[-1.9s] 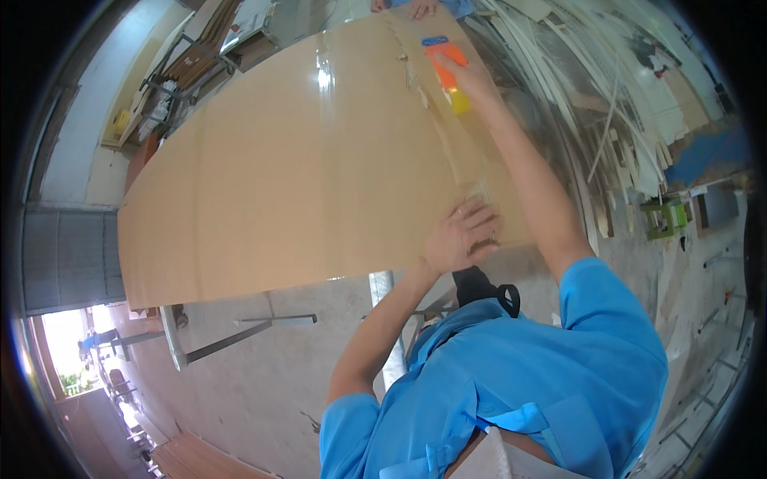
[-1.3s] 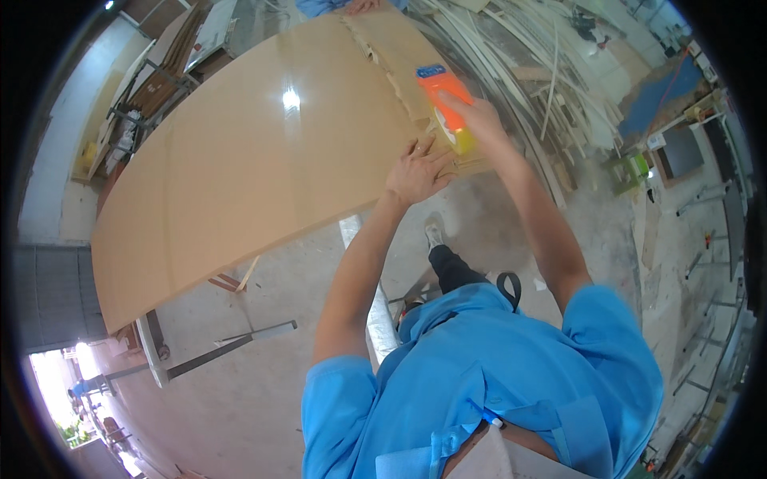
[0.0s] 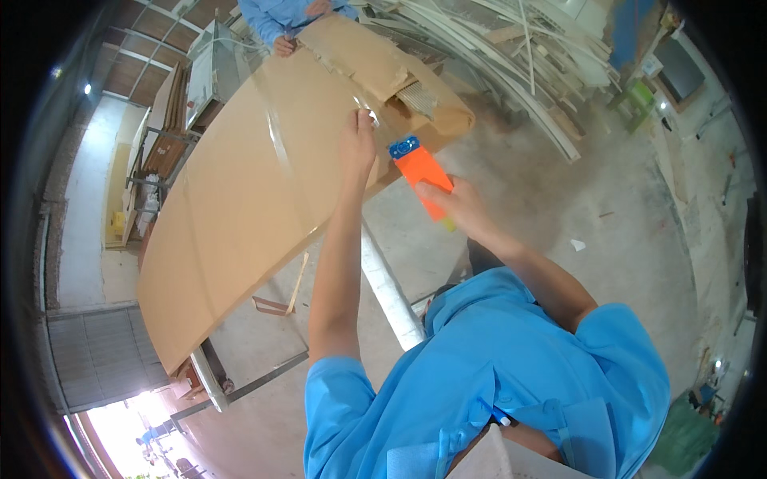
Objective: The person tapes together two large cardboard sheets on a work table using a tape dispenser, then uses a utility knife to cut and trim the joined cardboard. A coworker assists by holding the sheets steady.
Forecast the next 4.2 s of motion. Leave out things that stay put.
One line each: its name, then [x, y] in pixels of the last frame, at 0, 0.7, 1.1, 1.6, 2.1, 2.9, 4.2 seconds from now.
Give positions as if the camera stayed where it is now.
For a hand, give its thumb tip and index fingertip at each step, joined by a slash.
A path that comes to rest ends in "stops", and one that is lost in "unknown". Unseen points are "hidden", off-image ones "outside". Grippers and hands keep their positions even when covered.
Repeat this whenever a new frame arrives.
orange tape dispenser with yellow tape roll: [424, 177] [430, 178] [443, 202] [446, 208] [514, 219] [447, 92] [376, 51]
left hand: [362, 113]/[366, 116] [333, 101]/[333, 101] [403, 122]/[387, 102] [429, 171]/[408, 126] [413, 126]/[385, 108] [397, 65]/[405, 78] [313, 23]/[308, 25]
right hand: [419, 185]/[429, 196] [427, 187]/[435, 195] [441, 215]/[449, 215] [440, 209]/[450, 219] [513, 215]/[517, 223] [456, 105]/[456, 102] [369, 51]/[382, 60]

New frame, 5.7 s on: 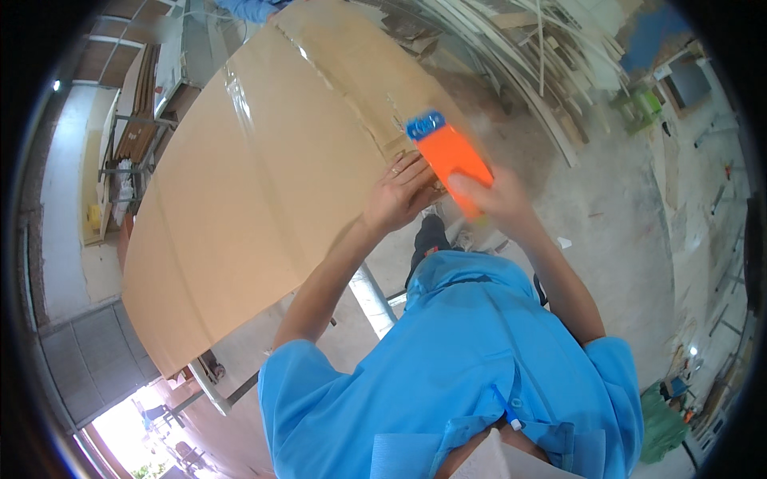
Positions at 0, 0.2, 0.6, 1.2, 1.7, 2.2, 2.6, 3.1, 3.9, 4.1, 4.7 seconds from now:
orange tape dispenser with yellow tape roll: [453, 162] [473, 213] [475, 229] [468, 216] [474, 229] [462, 246] [463, 252] hidden hidden hidden hidden
left hand: [431, 192]/[436, 168] [427, 190]/[434, 167] [419, 193]/[428, 167] [427, 101]/[388, 81] [390, 45]/[348, 43] [371, 53]/[338, 52] [374, 55]/[341, 54] [378, 55]/[345, 52] [386, 55]/[350, 55] [392, 62]/[355, 62] [400, 57]/[364, 71]
right hand: [455, 179]/[455, 178] [471, 232]/[478, 220] [477, 252]/[479, 235] [470, 233]/[465, 204] [475, 208]/[459, 204] [446, 218]/[436, 227] [450, 198]/[443, 207] [431, 173]/[426, 184] [382, 121]/[377, 129] [377, 119]/[373, 129] [355, 78]/[353, 88]

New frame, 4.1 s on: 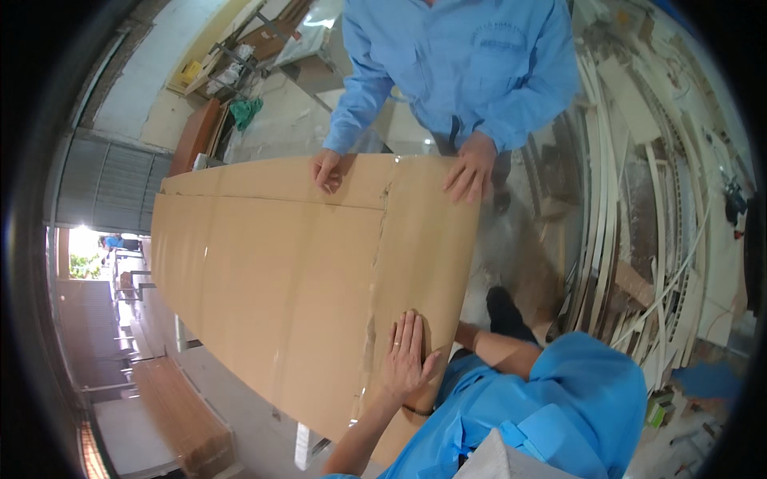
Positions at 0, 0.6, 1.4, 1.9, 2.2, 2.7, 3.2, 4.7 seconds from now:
orange tape dispenser with yellow tape roll: hidden hidden [454, 162] [466, 118] [460, 102] [456, 112] [471, 140] outside
right hand: [421, 313]/[413, 312] [436, 264]/[429, 267] [454, 154]/[448, 156] [464, 103]/[461, 101] [462, 85]/[457, 77] [451, 96]/[449, 96] [466, 125]/[454, 133] [441, 473]/outside

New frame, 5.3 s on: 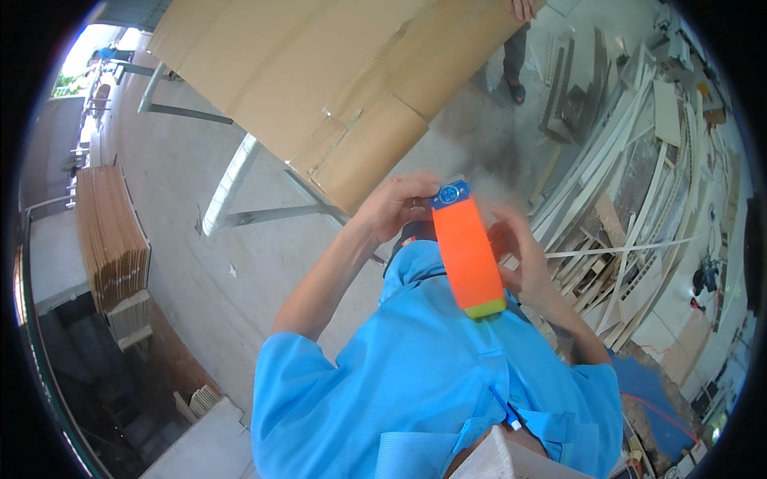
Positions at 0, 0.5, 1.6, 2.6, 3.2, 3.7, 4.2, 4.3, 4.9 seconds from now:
orange tape dispenser with yellow tape roll: [466, 249] [443, 242] [424, 225] [410, 205] [423, 187] [520, 128] [543, 111] [531, 100] [518, 135]
left hand: [432, 183]/[444, 182] [400, 192]/[404, 191] [312, 113]/[281, 96] [361, 210]/[392, 210] [306, 185]/[327, 166] [438, 96]/[451, 105] [491, 93]/[493, 98] [467, 80]/[468, 84] [359, 28]/[347, 32]
right hand: [489, 255]/[490, 213] [445, 280]/[448, 242] [425, 246]/[430, 219] [412, 219]/[419, 208] [401, 167]/[405, 162] [523, 150]/[524, 134] [557, 128]/[544, 110] [549, 120]/[539, 108] [527, 146]/[522, 139]

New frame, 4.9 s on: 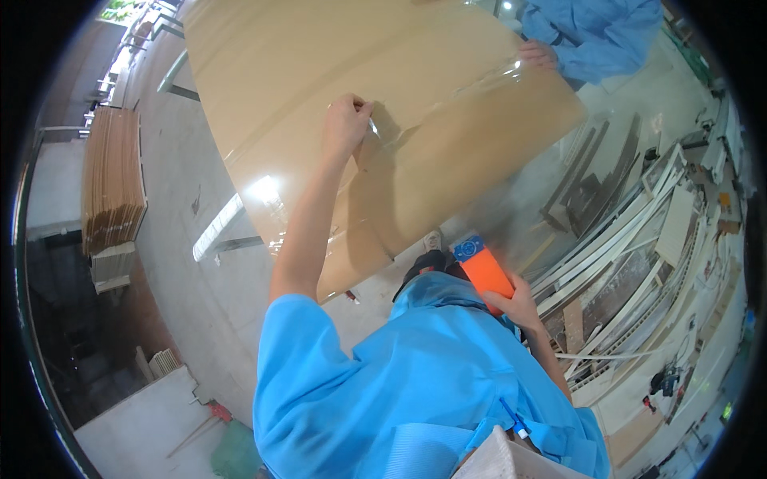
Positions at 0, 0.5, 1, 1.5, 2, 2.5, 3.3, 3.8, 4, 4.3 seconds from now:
orange tape dispenser with yellow tape roll: [485, 274] [476, 268] [489, 284] [456, 217] [508, 219] [587, 219] [566, 186] [560, 224] [534, 191] hidden
left hand: [369, 103]/[357, 101] [416, 137]/[398, 107] [439, 224]/[439, 218] [394, 212]/[410, 194] [456, 202]/[473, 210] [555, 179]/[552, 183] [450, 50]/[423, 32] [541, 161]/[542, 149] [517, 167]/[529, 167] [494, 164]/[498, 160]
right hand: [485, 294]/[490, 274] [478, 288]/[484, 267] [489, 301]/[494, 283] [444, 216]/[447, 207] [507, 226]/[511, 226] [592, 242]/[585, 220] [573, 202]/[568, 191] [560, 231]/[557, 219] [530, 192]/[529, 187] [514, 162]/[511, 149]

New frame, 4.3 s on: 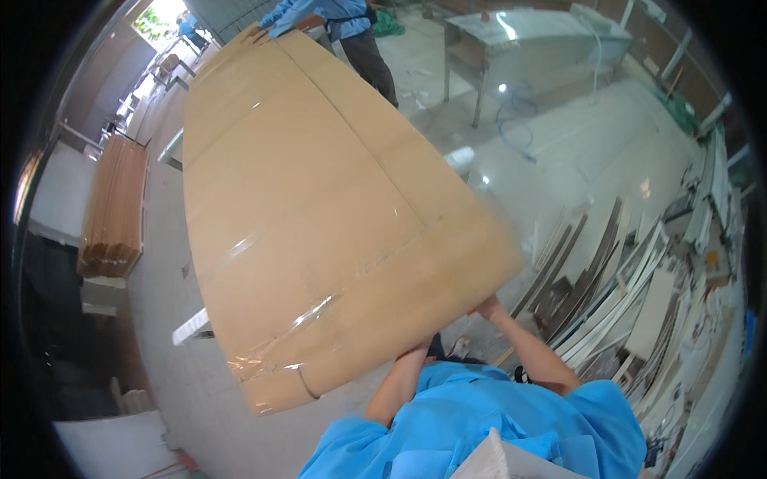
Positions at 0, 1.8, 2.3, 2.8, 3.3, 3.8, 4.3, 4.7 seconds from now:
orange tape dispenser with yellow tape roll: hidden [285, 437] [198, 401] [159, 329] [166, 255] [156, 160] [186, 93] [231, 63]
right hand: [460, 296]/[460, 281] [288, 446]/[292, 428] [199, 410]/[206, 404] [156, 333]/[163, 331] [163, 250]/[170, 249] [153, 161]/[160, 158] [182, 93]/[190, 93] [227, 61]/[235, 64]

